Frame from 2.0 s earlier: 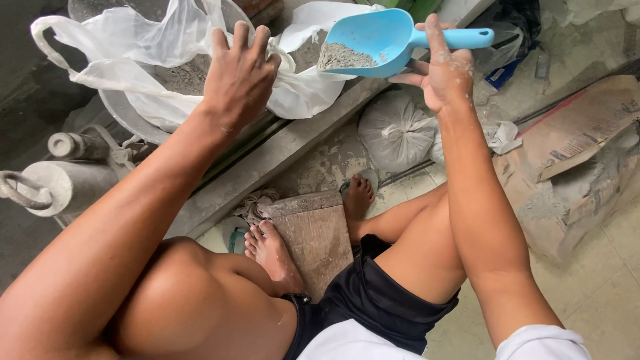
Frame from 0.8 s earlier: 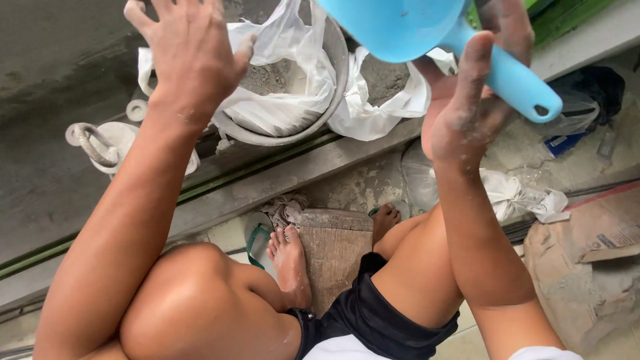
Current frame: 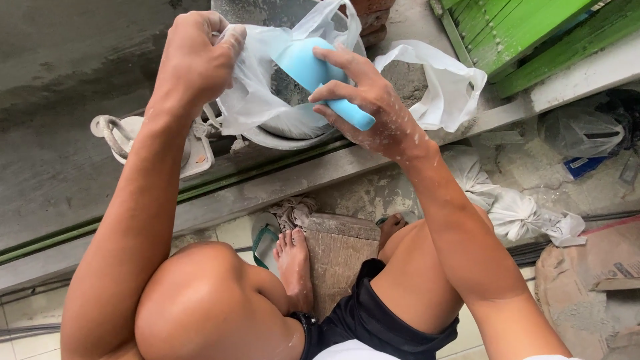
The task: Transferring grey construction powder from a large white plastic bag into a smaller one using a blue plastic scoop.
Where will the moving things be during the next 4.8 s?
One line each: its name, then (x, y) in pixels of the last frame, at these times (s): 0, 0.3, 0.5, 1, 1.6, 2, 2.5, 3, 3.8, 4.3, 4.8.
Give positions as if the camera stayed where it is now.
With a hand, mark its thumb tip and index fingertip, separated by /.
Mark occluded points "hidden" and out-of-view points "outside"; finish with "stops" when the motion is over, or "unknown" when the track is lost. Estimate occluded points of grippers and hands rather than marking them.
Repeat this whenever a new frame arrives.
blue plastic scoop: (322, 77) (312, 97) (314, 88) (333, 60) (482, 47) (536, 104) (456, 96) (440, 73) (319, 66) (306, 94) (303, 78)
large white plastic bag: (275, 85) (270, 83) (272, 80) (271, 80) (281, 77) (281, 77) (281, 77) (281, 77) (263, 102) (274, 89) (277, 78)
small white plastic bag: (430, 85) (430, 85) (430, 85) (430, 85) (430, 85) (430, 85) (415, 82) (397, 79) (415, 71) stops
left hand: (243, 27)/(234, 57) (240, 13)/(234, 37) (243, 11)/(241, 31) (234, 6)/outside outside (376, 127)/(396, 113) (365, 145)/(372, 142) (371, 131)/(381, 123) (226, 66)/(207, 59) (237, 21)/(237, 40) (231, 0)/(229, 31)
right hand: (318, 108)/(314, 105) (307, 114)/(304, 107) (316, 90)/(314, 86) (376, 49)/(367, 50) (572, 66)/(538, 62) (609, 120)/(583, 118) (491, 84)/(482, 89) (429, 94)/(428, 70) (360, 108)/(349, 66) (296, 116)/(286, 79) (301, 109)/(285, 86)

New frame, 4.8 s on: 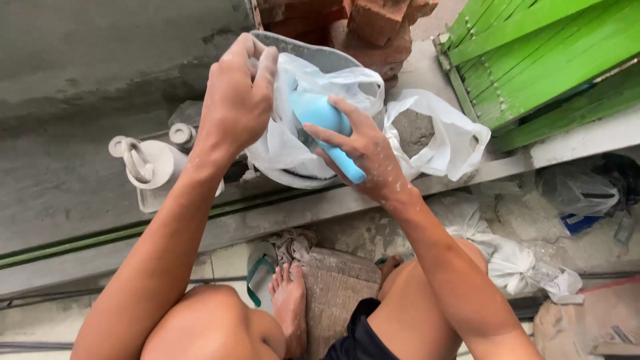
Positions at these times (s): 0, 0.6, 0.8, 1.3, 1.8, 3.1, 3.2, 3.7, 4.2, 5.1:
blue plastic scoop: (325, 128) (325, 140) (327, 132) (364, 105) (501, 128) (426, 130) (434, 120) (464, 99) (457, 78) (487, 99)
large white plastic bag: (295, 120) (289, 131) (286, 130) (282, 128) (300, 120) (300, 120) (300, 120) (300, 120) (300, 110) (328, 131)
small white plastic bag: (432, 135) (432, 135) (432, 135) (432, 135) (432, 135) (433, 130) (422, 126) (427, 118) (431, 178) (431, 178)
left hand: (271, 59)/(265, 84) (269, 61)/(271, 73) (270, 62)/(268, 49) (256, 63)/(250, 50) (355, 84)/(329, 75) (375, 182)/(381, 183) (377, 183)/(382, 184) (372, 193)/(392, 180) (366, 111)/(343, 91) (335, 53)/(316, 31)
right hand: (319, 155)/(308, 133) (323, 140)/(322, 113) (330, 131)/(329, 106) (403, 109)/(398, 80) (548, 146)/(543, 118) (417, 146)/(412, 129) (422, 137)/(416, 120) (463, 104)/(474, 85) (491, 94)/(510, 70) (540, 145)/(576, 104)

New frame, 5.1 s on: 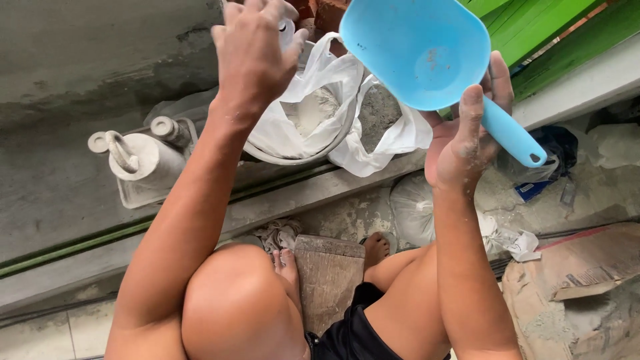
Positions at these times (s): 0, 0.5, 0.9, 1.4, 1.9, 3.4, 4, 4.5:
blue plastic scoop: (432, 62) (337, 105) (321, 107) (308, 96) (315, 95) (325, 88) (461, 81) (455, 125)
large white plastic bag: (305, 108) (281, 113) (284, 98) (282, 91) (286, 88) (271, 96) (361, 95) (361, 95)
small white plastic bag: (380, 128) (380, 128) (380, 128) (380, 128) (380, 128) (380, 128) (380, 128) (397, 125)
left hand: (306, 37)/(287, 18) (254, 70)/(241, 87) (236, 32)/(243, 58) (242, 37)/(230, 64) (230, 33)/(224, 61) (230, 28)/(229, 24) (337, 80)/(357, 77) (337, 169)/(347, 159)
right hand: (473, 93)/(496, 60) (346, 132)/(345, 107) (333, 136)/(321, 123) (315, 118)/(296, 114) (318, 119)/(305, 109) (355, 82)/(350, 70) (509, 95)/(497, 80) (484, 123)/(483, 113)

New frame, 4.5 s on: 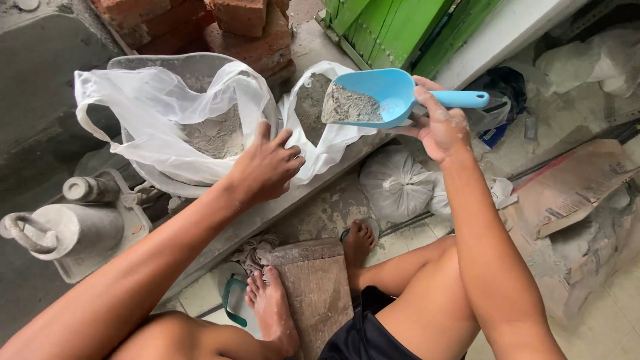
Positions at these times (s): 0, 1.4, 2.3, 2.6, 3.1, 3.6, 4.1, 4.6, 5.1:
blue plastic scoop: (390, 98) (322, 42) (242, 98) (223, 126) (215, 128) (222, 116) (264, 75) (413, 86) (370, 106)
large white plastic bag: (185, 125) (201, 126) (160, 143) (170, 138) (185, 137) (197, 130) (180, 133) (171, 114) (171, 114)
small white plastic bag: (320, 120) (282, 114) (282, 114) (282, 114) (282, 114) (282, 114) (282, 114) (282, 114) (314, 120)
left hand: (284, 176)/(291, 162) (224, 68)/(234, 73) (136, 111)/(141, 131) (137, 95)/(143, 132) (139, 111)/(145, 136) (158, 144)/(161, 151) (172, 86)/(175, 84) (288, 114)/(293, 94) (294, 134)/(296, 131)
right hand: (416, 89)/(414, 78) (369, 54)/(368, 31) (297, 105)/(285, 75) (238, 133)/(224, 117) (213, 135)/(202, 126) (239, 106)/(234, 95) (316, 75)/(308, 58) (456, 90)/(450, 73) (381, 108)/(383, 93)

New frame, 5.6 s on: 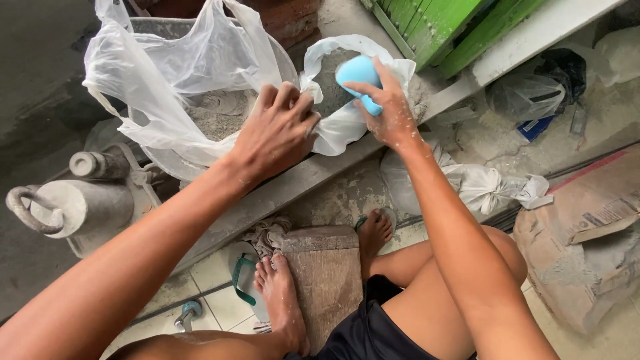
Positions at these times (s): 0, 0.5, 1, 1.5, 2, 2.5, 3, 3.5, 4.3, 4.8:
blue plastic scoop: (360, 78) (340, 91) (364, 130) (356, 107) (362, 61) (408, 57) (393, 53) (289, 23) (221, 104) (233, 106)
large white plastic bag: (190, 90) (190, 90) (190, 90) (190, 90) (190, 90) (190, 90) (190, 90) (200, 105) (186, 118) (183, 128)
small white plastic bag: (345, 95) (335, 78) (363, 93) (361, 93) (349, 102) (328, 68) (296, 116) stops
left hand: (312, 131)/(312, 114) (320, 137)/(315, 124) (354, 82)/(369, 53) (351, 91)/(344, 71) (334, 135)/(338, 131) (308, 21)/(303, 31) (244, 58)/outside (136, 64)/(132, 80) (106, 60)/(136, 60) (123, 61)/(148, 65)
right hand: (359, 99)/(345, 85) (338, 113)/(328, 99) (356, 149)/(349, 127) (342, 116)/(335, 104) (365, 75)/(361, 54) (403, 67)/(398, 53) (408, 32)/(414, 8) (383, 65)/outside (234, 131)/(217, 116) (244, 100)/(237, 90)

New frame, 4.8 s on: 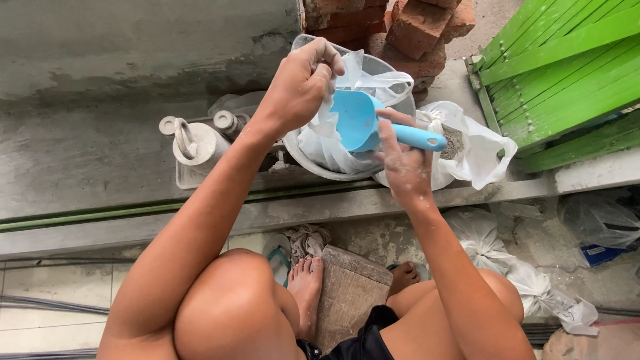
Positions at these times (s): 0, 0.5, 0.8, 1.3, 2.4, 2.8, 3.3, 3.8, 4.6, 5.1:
blue plastic scoop: (368, 124) (390, 105) (435, 93) (553, 138) (472, 126) (493, 105) (507, 82) (374, 125) (349, 145) (382, 111)
large white plastic bag: (330, 125) (333, 123) (340, 119) (347, 104) (347, 104) (347, 104) (347, 104) (340, 101) (367, 125) (360, 118)
small white plastic bag: (460, 148) (460, 148) (460, 148) (475, 154) (449, 144) (452, 151) (478, 141) stops
left hand: (321, 68)/(336, 77) (307, 63)/(323, 70) (319, 62)/(326, 59) (424, 158)/(439, 138) (416, 150)/(420, 151) (410, 156)/(418, 140) (353, 73)/(344, 41) (314, 49)/(304, 51) (410, 75)/(404, 75) (366, 99)/(335, 37)
right hand: (380, 123)/(376, 114) (433, 110)/(423, 102) (495, 111)/(480, 100) (623, 163)/(604, 148) (459, 140)/(460, 119) (495, 116)/(512, 91) (548, 128)/(574, 95) (375, 141)/(380, 110) (337, 161)/(327, 140) (370, 128)/(364, 109)

